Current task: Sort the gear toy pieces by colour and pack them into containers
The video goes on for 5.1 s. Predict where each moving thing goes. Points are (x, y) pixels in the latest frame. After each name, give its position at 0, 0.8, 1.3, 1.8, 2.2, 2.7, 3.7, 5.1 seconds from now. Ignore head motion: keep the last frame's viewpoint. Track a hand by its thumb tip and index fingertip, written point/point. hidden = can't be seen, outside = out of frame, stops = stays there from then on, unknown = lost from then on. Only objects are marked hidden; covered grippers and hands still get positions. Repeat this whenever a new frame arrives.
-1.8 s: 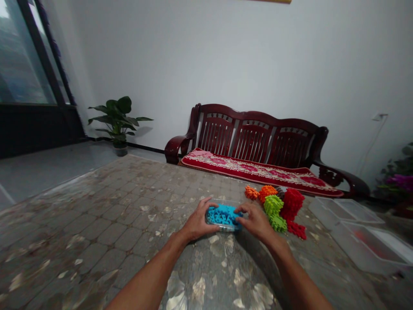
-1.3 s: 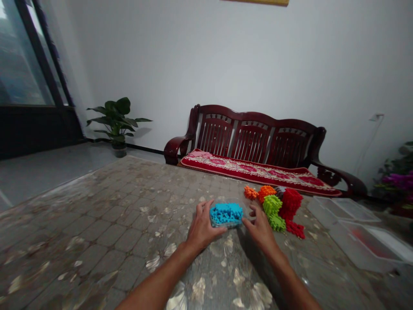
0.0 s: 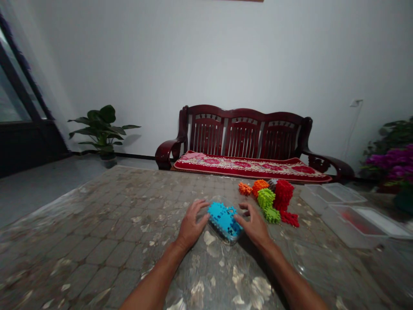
clear container of blue gear pieces: (225, 221) (225, 221) (228, 222) (228, 222) (218, 211) (218, 210) (214, 180) (213, 179)
left hand: (207, 215)/(210, 208) (211, 219)/(217, 215) (215, 223)/(218, 208) (214, 223)/(213, 222) (208, 217)/(209, 217) (206, 215)/(209, 216) (207, 185)/(209, 183) (219, 231)/(215, 216)
right hand: (235, 214)/(238, 206) (233, 218)/(233, 211) (239, 211)/(238, 211) (251, 207)/(244, 209) (251, 207)/(245, 207) (248, 208)/(243, 208) (243, 208)/(237, 210) (239, 218)/(235, 214)

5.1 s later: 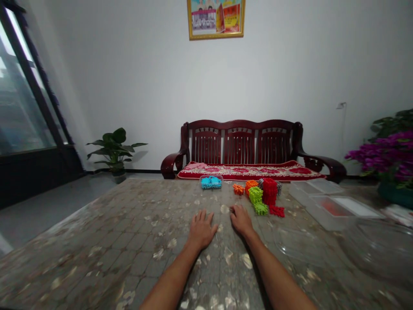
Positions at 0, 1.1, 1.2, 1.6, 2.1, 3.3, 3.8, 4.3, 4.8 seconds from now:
clear plastic container: (382, 248) (382, 248) (382, 248) (382, 248) (382, 248) (381, 253) (321, 219) (225, 210) (224, 207)
clear plastic lid: (385, 238) (385, 238) (385, 238) (385, 238) (385, 238) (386, 240) (322, 209) (225, 203) (224, 200)
left hand: (215, 224)/(212, 213) (216, 223)/(213, 213) (216, 223)/(213, 213) (215, 223)/(213, 213) (211, 220)/(213, 212) (209, 219)/(212, 212) (209, 219)/(213, 212) (212, 214)/(218, 210) (210, 212)/(214, 204)
right hand: (233, 213)/(229, 210) (233, 215)/(231, 214) (233, 216)/(231, 214) (233, 218)/(229, 216) (238, 222)/(231, 220) (362, 240)/(358, 234) (330, 229)/(327, 214) (227, 220)/(221, 217) (221, 218)/(217, 216)

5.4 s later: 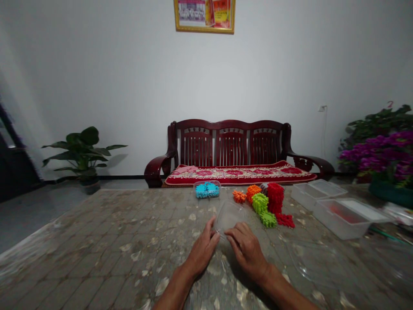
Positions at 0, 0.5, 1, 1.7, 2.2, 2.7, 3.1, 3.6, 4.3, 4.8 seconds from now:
clear plastic container: (231, 226) (224, 233) (221, 234) (210, 229) (209, 229) (209, 230) (213, 234) (225, 242) (229, 242) (234, 247)
clear plastic lid: (232, 217) (233, 211) (252, 214) (239, 232) (242, 229) (245, 237) (299, 254) (326, 263) (318, 257) (318, 257)
left hand: (218, 233)/(216, 218) (210, 230)/(214, 222) (201, 230)/(207, 224) (192, 223)/(193, 217) (195, 224)/(193, 216) (190, 224)/(191, 216) (194, 222)/(196, 217) (205, 222)/(207, 217) (215, 227)/(212, 216) (215, 228)/(215, 217)
right hand: (230, 235)/(224, 237) (238, 228)/(233, 227) (267, 210)/(264, 210) (250, 237)/(245, 229) (249, 243)/(245, 247) (253, 253)/(246, 254) (306, 265)/(296, 270) (339, 270)/(326, 269) (273, 223)/(270, 215) (261, 223)/(257, 211)

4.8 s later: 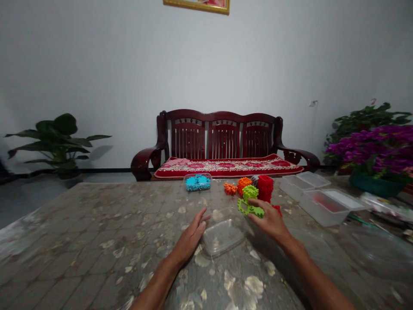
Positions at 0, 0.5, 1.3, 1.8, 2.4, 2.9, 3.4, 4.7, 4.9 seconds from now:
green square frame piece: (250, 208) (217, 235) (213, 236) (214, 236) (214, 232) stops
green gear: hidden (257, 209) (257, 209) (257, 209) (256, 208) (253, 209) (245, 214) (242, 214) (242, 214)
left hand: (204, 221)/(205, 209) (207, 223)/(208, 210) (218, 245)/(207, 210) (221, 253)/(212, 213) (214, 245)/(212, 213) stops
right hand: (250, 214)/(247, 202) (229, 225)/(222, 213) (243, 211)/(233, 208) (244, 211)/(233, 212) (260, 213)/(256, 204) (256, 215)/(254, 202) (260, 216)/(255, 203) (258, 218)/(253, 203) (262, 209)/(256, 201)

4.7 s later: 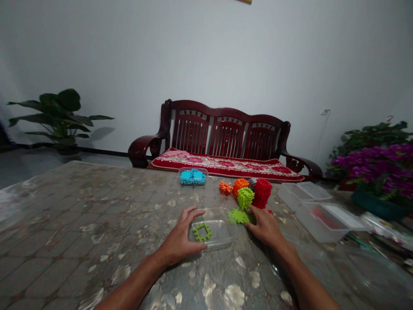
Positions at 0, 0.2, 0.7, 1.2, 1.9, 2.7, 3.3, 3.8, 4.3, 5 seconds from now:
green square frame piece: (246, 193) (246, 193) (246, 193) (246, 192) (218, 232) stops
green square frame piece: hidden hidden hidden hidden (246, 193) (245, 193) (245, 195) (225, 215) (214, 231) (214, 231)
right hand: (250, 223)/(247, 207) (256, 215)/(251, 205) (247, 195)/(250, 191) (247, 195)/(249, 189) (232, 218)/(223, 206) (250, 198)/(249, 194) (250, 199)/(249, 196) (226, 229)/(223, 220) (242, 200)/(239, 196) (245, 198)/(249, 192)

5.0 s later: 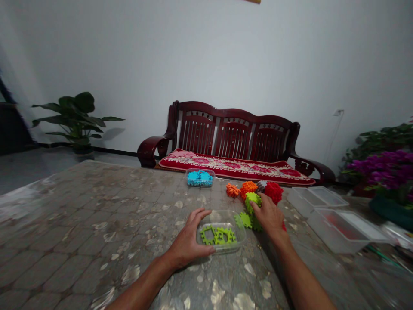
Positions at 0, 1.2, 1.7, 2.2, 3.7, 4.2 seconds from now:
green square frame piece: (253, 198) (254, 200) (246, 199) (226, 232) stops
green square frame piece: hidden hidden hidden (253, 199) (218, 228) (207, 230)
right hand: (253, 201)/(257, 195) (257, 203)/(258, 196) (247, 208)/(245, 196) (246, 223)/(233, 210) (228, 238)/(216, 218) (243, 205)/(238, 197)

